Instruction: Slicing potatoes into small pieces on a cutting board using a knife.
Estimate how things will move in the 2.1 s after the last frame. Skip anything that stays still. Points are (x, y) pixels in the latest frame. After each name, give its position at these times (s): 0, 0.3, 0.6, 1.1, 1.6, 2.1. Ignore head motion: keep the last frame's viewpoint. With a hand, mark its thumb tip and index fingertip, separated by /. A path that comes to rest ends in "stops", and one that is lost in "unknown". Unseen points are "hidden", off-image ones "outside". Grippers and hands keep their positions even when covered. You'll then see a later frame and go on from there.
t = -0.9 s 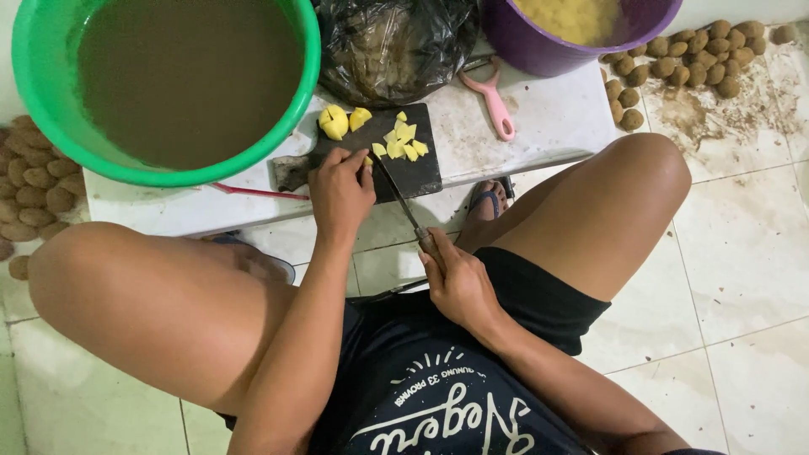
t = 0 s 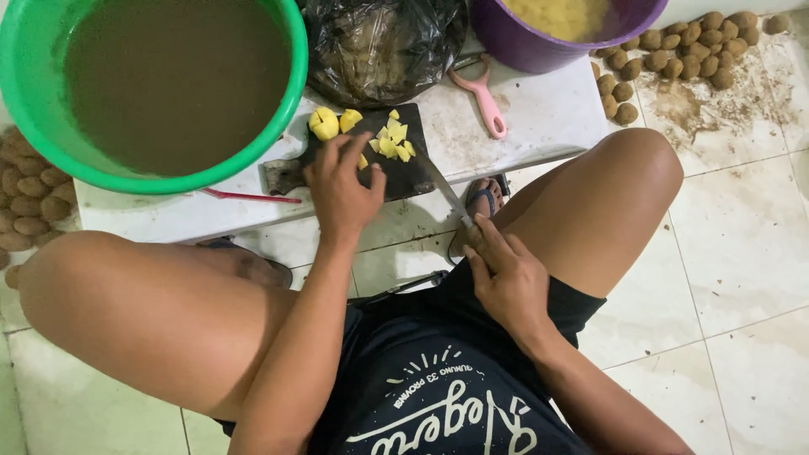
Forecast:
kitchen knife: (458, 207) (414, 208) (399, 210) (398, 216) (392, 207) (404, 216)
left hand: (377, 169)/(372, 136) (363, 166)/(363, 159) stops
right hand: (469, 252)/(475, 214) (429, 258)/(435, 223) (417, 259)/(420, 223) (411, 263)/(417, 226) (402, 246)/(408, 213) (416, 263)/(423, 232)

